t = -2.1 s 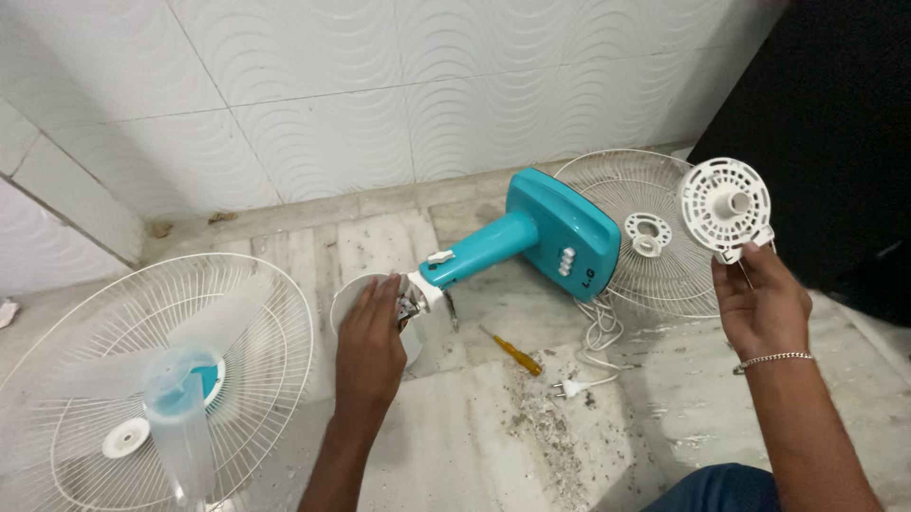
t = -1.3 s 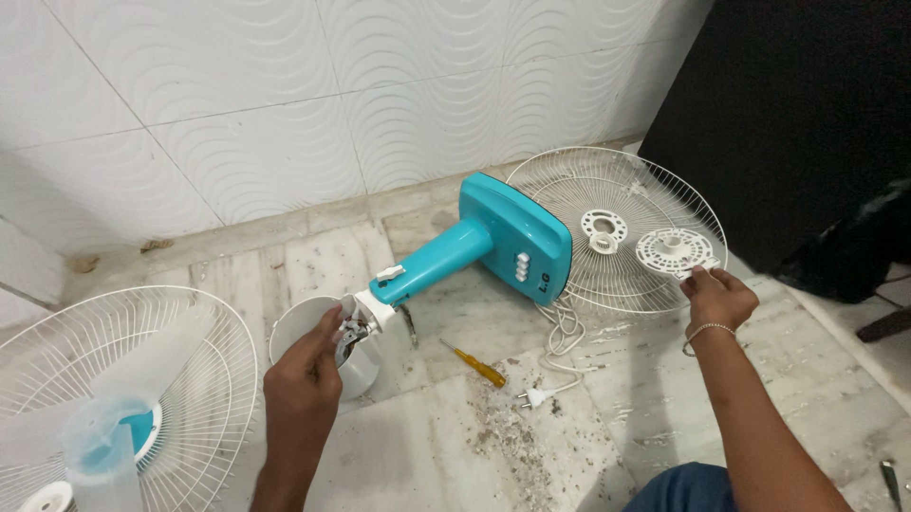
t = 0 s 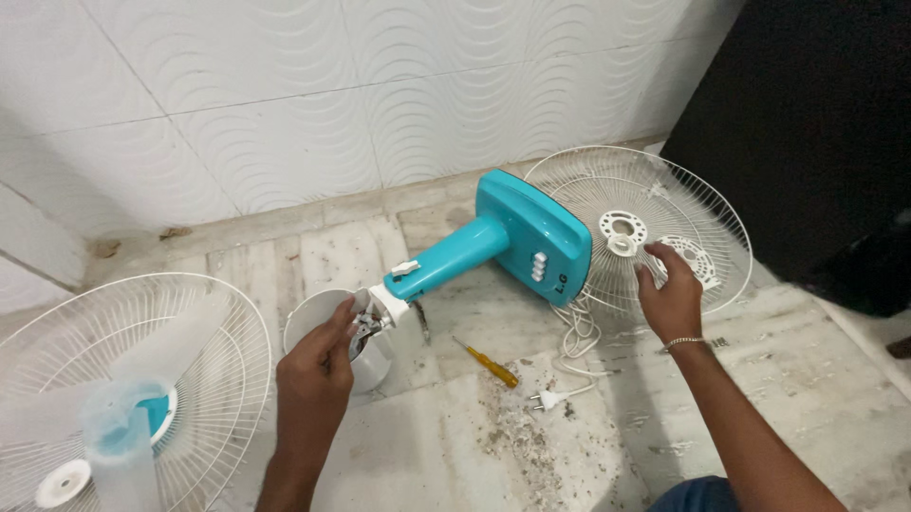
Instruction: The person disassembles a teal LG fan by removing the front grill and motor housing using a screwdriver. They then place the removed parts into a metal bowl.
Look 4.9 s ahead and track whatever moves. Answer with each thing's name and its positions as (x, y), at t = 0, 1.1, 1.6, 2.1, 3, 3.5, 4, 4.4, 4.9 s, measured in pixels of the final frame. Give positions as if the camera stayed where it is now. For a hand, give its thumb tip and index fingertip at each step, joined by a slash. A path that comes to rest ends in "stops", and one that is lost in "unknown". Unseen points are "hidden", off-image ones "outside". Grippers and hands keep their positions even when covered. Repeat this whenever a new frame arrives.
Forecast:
teal LG fan body: (487, 239) (487, 239) (487, 239) (482, 249) (469, 256) (461, 262) (461, 265) (444, 276) (444, 276)
white motor housing: (339, 340) (328, 352) (328, 352) (332, 354) (331, 372) (315, 367) (326, 365) (300, 384) (300, 384)
left hand: (347, 332)/(350, 295) (280, 357)/(251, 351) (239, 357)/(312, 351) (279, 343)/(334, 333) (286, 356)/(306, 337) (312, 359)/(302, 338) (335, 359)/(298, 340) (311, 352)/(299, 340) (413, 368)/(399, 339)
right hand: (639, 266)/(648, 246) (473, 332)/(482, 286) (441, 352)/(453, 301) (432, 380)/(440, 328) (505, 364)/(518, 345) (392, 424)/(395, 435) (398, 428)/(399, 429) (444, 364)/(440, 355) (441, 356)/(432, 346)

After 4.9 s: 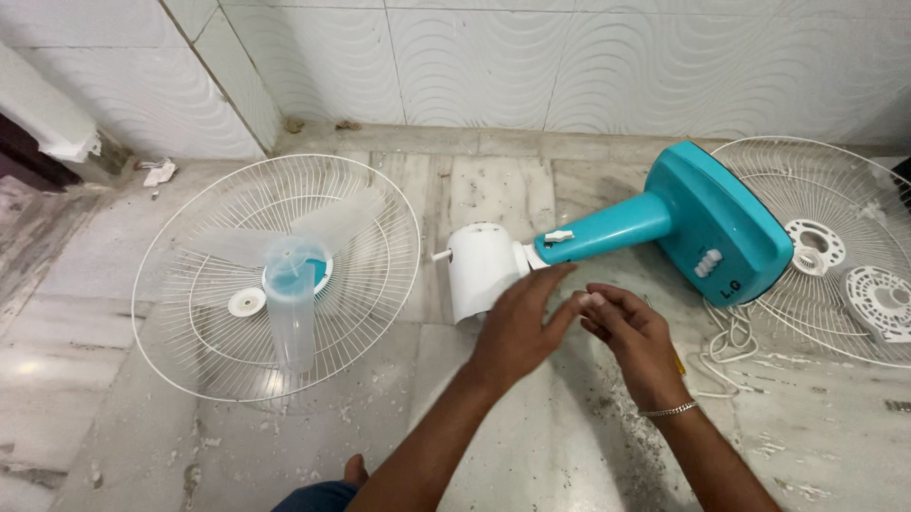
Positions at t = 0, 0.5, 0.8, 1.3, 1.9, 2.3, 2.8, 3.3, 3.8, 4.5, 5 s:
white motor housing: (485, 270) (485, 270) (485, 270) (487, 275) (487, 270) (487, 270) (484, 268) (485, 269) (475, 252) (479, 243) (473, 250)
left hand: (582, 301)/(567, 271) (603, 358)/(605, 287) (498, 257)/(486, 219) (448, 242)/(437, 270) (504, 270)/(470, 289) (506, 274)/(482, 289) (502, 270)/(450, 286) (505, 269)/(455, 285) (491, 252)/(462, 264) (504, 247)/(458, 237) (508, 252)/(439, 243)
right hand: (603, 301)/(587, 290) (701, 261)/(640, 249) (615, 296)/(603, 283) (521, 343)/(523, 334) (505, 324)/(490, 329) (499, 332)/(484, 327) (503, 334)/(489, 333) (503, 333)/(489, 333) (508, 328)/(490, 328) (518, 315)/(497, 313) (511, 323)/(494, 321)

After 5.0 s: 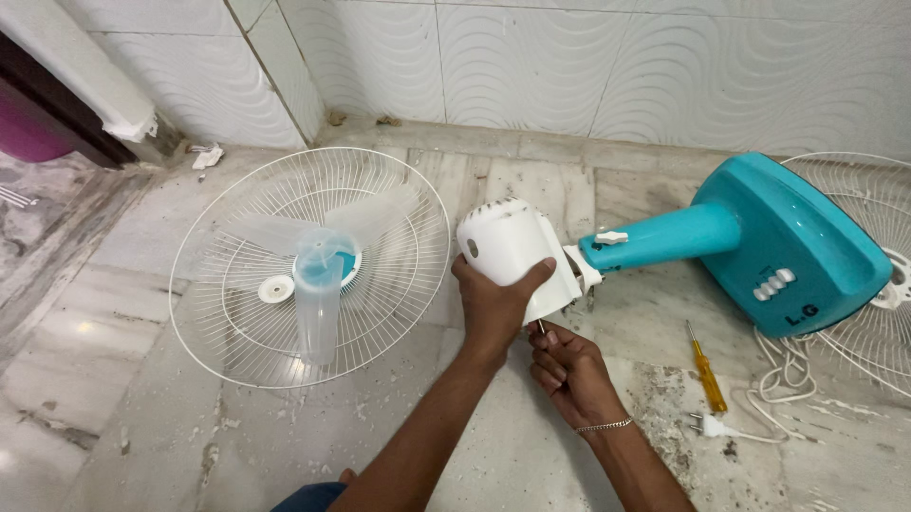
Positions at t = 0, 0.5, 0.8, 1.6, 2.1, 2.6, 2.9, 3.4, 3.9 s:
teal LG fan body: (709, 230) (696, 238) (695, 241) (701, 240) (701, 240) (706, 248) stops
white motor housing: (514, 259) (508, 273) (505, 272) (525, 274) (525, 274) (525, 274) (525, 274) (518, 265) (519, 265)
left hand: (550, 263)/(476, 249) (519, 264)/(494, 276) (524, 271)/(469, 277) (522, 267)/(482, 234) (511, 263)/(482, 241) (495, 233)/(487, 241) (503, 242)/(490, 241) (541, 284)/(467, 256) (529, 283)/(470, 255)
right hand: (544, 337)/(527, 334) (543, 340)/(523, 339) (544, 341)/(525, 341) (741, 294)/(732, 285) (825, 313)/(896, 287) (790, 317)/(860, 301) (814, 318)/(890, 293) (693, 357)/(708, 331) (682, 335)/(691, 315)

